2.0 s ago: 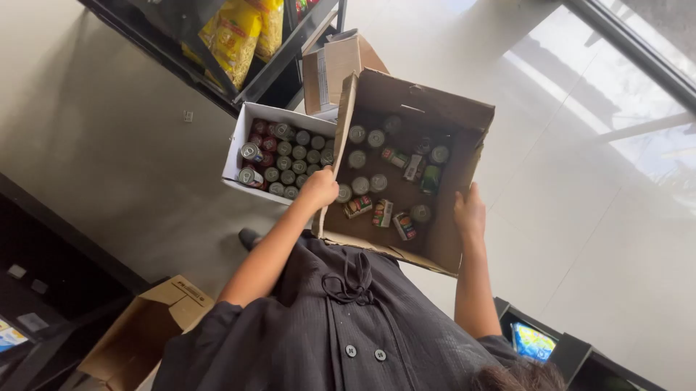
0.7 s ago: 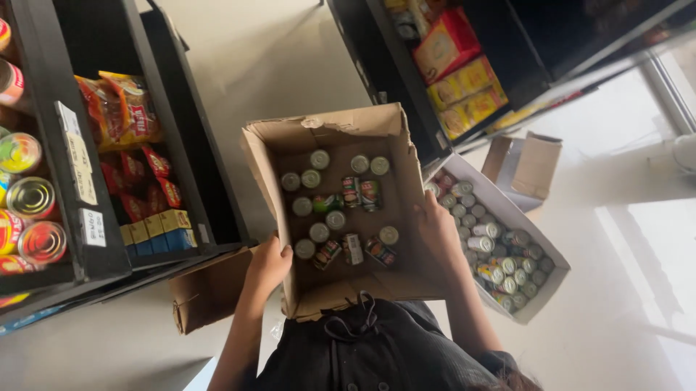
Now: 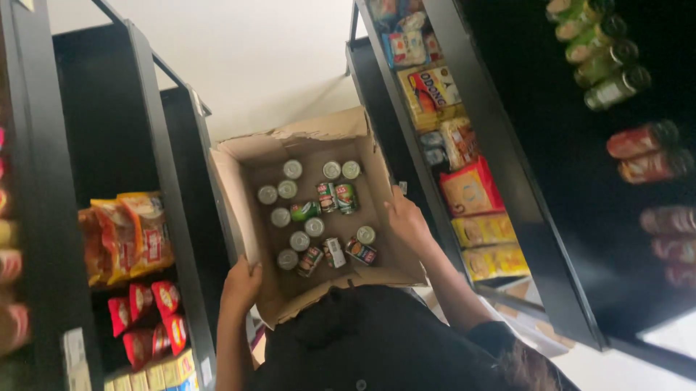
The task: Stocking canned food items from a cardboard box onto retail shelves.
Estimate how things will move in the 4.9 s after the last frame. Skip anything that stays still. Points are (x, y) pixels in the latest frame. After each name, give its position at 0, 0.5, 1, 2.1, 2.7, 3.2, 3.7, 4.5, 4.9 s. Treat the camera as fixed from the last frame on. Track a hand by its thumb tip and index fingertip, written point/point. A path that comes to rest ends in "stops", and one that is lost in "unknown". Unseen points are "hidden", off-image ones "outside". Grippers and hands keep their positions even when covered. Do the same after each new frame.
open brown cardboard box: (315, 215) (345, 188) (324, 190) (310, 161) (336, 157) (341, 149) (342, 140) (336, 134) (336, 134)
blue and white tuna can: (268, 194) (268, 194) (268, 194) (268, 194) (268, 194) (268, 194) (280, 154) (309, 54) outside
left hand: (258, 264)/(251, 256) (285, 215)/(279, 210) (269, 204)/(266, 195) (228, 150)/(235, 143) (261, 156)/(262, 146) (267, 154)/(267, 145) (269, 150)/(269, 143) (311, 80)/(309, 59) (297, 16)/outside
right hand: (387, 203)/(393, 188) (406, 190)/(417, 176) (386, 185)/(396, 167) (360, 185)/(372, 183) (392, 161)/(399, 158) (318, 136)/(321, 131) (302, 116)/(305, 104) (325, 64)/(325, 60) (295, 11)/outside

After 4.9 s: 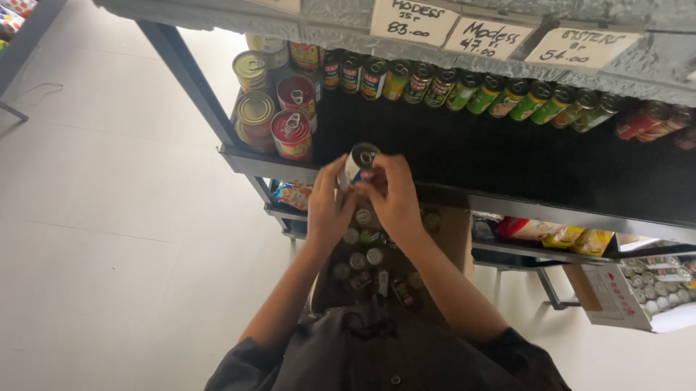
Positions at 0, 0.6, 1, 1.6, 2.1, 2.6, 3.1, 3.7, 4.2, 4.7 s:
blue and white tuna can: (360, 165) (344, 131) (342, 128) (326, 79) (326, 92) stops
blue and white tuna can: (350, 236) (350, 236) (350, 236) (350, 236) (350, 236) (362, 241) (373, 245) (363, 209) (343, 149) (339, 155)
left hand: (360, 188)/(344, 156) (345, 195)/(336, 164) (338, 196)/(331, 167) (335, 192)/(329, 159) (355, 273)/(353, 269) (364, 252)/(358, 227) (363, 246)/(357, 226) (341, 224)/(339, 207) (329, 235)/(329, 228) (336, 241)/(336, 233)
right hand: (358, 186)/(369, 164) (341, 138)/(357, 131) (336, 155)/(333, 149) (334, 125)/(324, 102) (378, 265)/(373, 254) (391, 287)/(391, 276) (397, 259)/(396, 244) (359, 227)/(368, 191) (336, 160)/(353, 140) (339, 208)/(336, 204)

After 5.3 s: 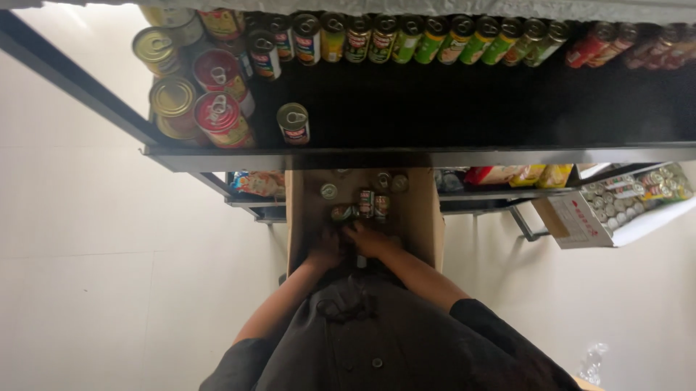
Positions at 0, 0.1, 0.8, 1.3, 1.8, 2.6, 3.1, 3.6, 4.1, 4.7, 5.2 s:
blue and white tuna can: (294, 123) (294, 123) (294, 123) (294, 123) (294, 123) (271, 108) (233, 85) (212, 74) (212, 74) hidden hidden
blue and white tuna can: hidden hidden hidden (358, 220) (351, 167) hidden hidden (257, 121) (246, 93) (251, 100) (251, 100)
orange and white can: (329, 228) (331, 227) (339, 220) (309, 220) (305, 218) (301, 226) (301, 230) (300, 231) (301, 229) (324, 230) (316, 232)
left hand: (342, 253)/(334, 231) (337, 253)/(337, 230) (335, 234)/(322, 207) (288, 209)/(305, 205) (313, 225)/(294, 211) (311, 235)/(293, 216) (312, 238)/(293, 219) (312, 238)/(292, 220) (311, 238)/(292, 219) (300, 214)/(312, 226) (328, 243)/(304, 229)
right hand: (360, 249)/(342, 229) (360, 252)/(343, 230) (359, 224)/(361, 219) (374, 211)/(369, 203) (367, 183)/(362, 163) (282, 122)/(283, 90) (265, 114)/(270, 69) (255, 138)/(264, 103) (263, 114)/(265, 85) (335, 226)/(333, 221) (356, 220)/(351, 211)

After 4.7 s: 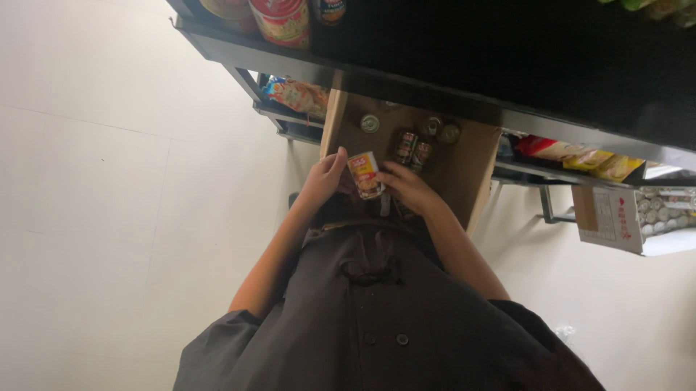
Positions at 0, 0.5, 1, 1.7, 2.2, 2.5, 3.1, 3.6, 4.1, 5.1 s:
orange and white can: (365, 175) (357, 175) (356, 187) (392, 195) (355, 180) (367, 167) (362, 161) (362, 167) hidden hidden
green label can: hidden hidden (385, 162) (434, 145) (379, 171) (394, 164) (377, 190) stops
blue and white tuna can: (407, 208) (407, 208) (407, 208) (407, 208) hidden hidden hidden hidden (402, 164) (370, 160)
left hand: (345, 151)/(353, 166) (366, 189)/(343, 167) (363, 198)/(345, 174) (391, 199)/(400, 172) (351, 164)/(358, 164) (374, 175)/(358, 158) (358, 170)/(355, 147) (357, 180)/(361, 162) (378, 162)/(382, 165) (365, 161)/(354, 149)
right hand: (378, 173)/(374, 165) (391, 166)/(388, 155) (374, 172)/(381, 149) (463, 127)/(447, 131) (385, 186)/(386, 168) (390, 175)/(398, 161) (400, 208)/(399, 191) (392, 181)/(398, 174) (421, 156)/(421, 158) (388, 170)/(391, 162)

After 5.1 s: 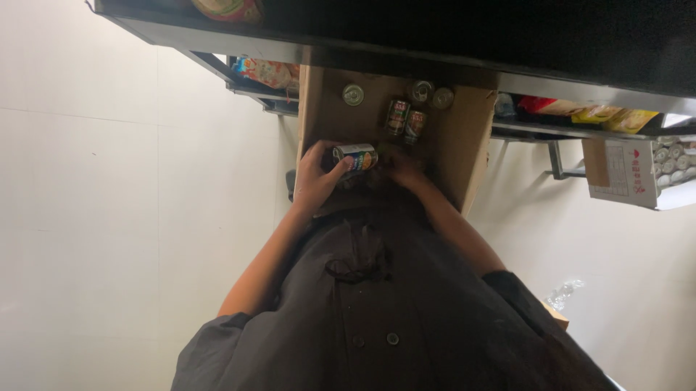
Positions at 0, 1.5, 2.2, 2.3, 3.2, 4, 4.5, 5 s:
orange and white can: hidden (338, 174) hidden hidden (376, 154) hidden hidden hidden
blue and white tuna can: (356, 157) outside stops
dark green tuna can: hidden (376, 76) outside outside stops
green label can: (416, 170) (416, 170) (416, 170) (416, 170) hidden (395, 141) (390, 154) (389, 162)
yellow label can: hidden (320, 189) hidden hidden hidden (345, 147) (348, 154) (343, 144)
left hand: (350, 159)/(337, 145) (299, 70)/(298, 43) (338, 150)/(345, 137) (338, 150)/(346, 138) (365, 148)/(365, 134) (340, 153)/(339, 139) (333, 152)/(334, 142) (344, 156)/(330, 127)
right hand: (381, 158)/(384, 148) (363, 107)/(387, 41) (322, 18)/outside (345, 40)/(346, 19) (400, 160)/(391, 147) (398, 143)/(408, 129) (387, 162)/(401, 143) (393, 161)/(388, 137)

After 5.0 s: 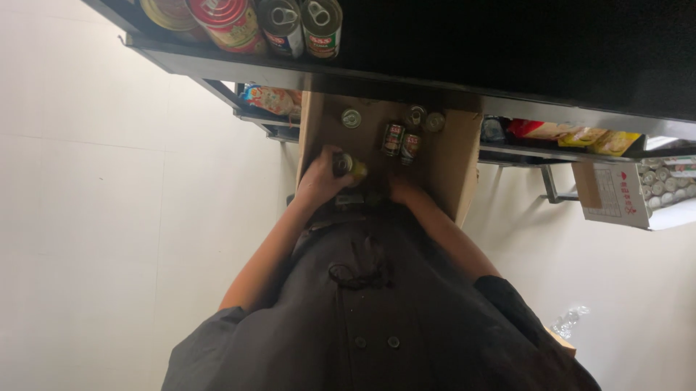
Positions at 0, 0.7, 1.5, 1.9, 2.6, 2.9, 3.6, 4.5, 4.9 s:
dark green tuna can: (322, 27) (322, 27) (322, 27) (322, 27) (323, 3) outside stops
yellow label can: (349, 166) (335, 169) (327, 172) (325, 174) (322, 182) (324, 181) (324, 174) (319, 176) (322, 180)
can with colorful food label: (410, 148) (400, 149) (383, 150) (343, 94) (356, 57) (348, 30) (320, 49) stops
left hand: (350, 178)/(336, 151) (337, 166)/(324, 153) (337, 176)/(319, 154) (337, 175)/(317, 154) (336, 176)/(316, 160) (333, 173)/(313, 158) (320, 164)/(310, 157) (317, 171)/(306, 158) (320, 176)/(308, 163)
right hand: (395, 184)/(390, 161) (403, 138)/(392, 125) (386, 158)/(393, 126) (352, 76)/(351, 46) (314, 22)/outside outside (347, 67)/(352, 66) (386, 128)/(378, 108) (370, 165)/(371, 162)

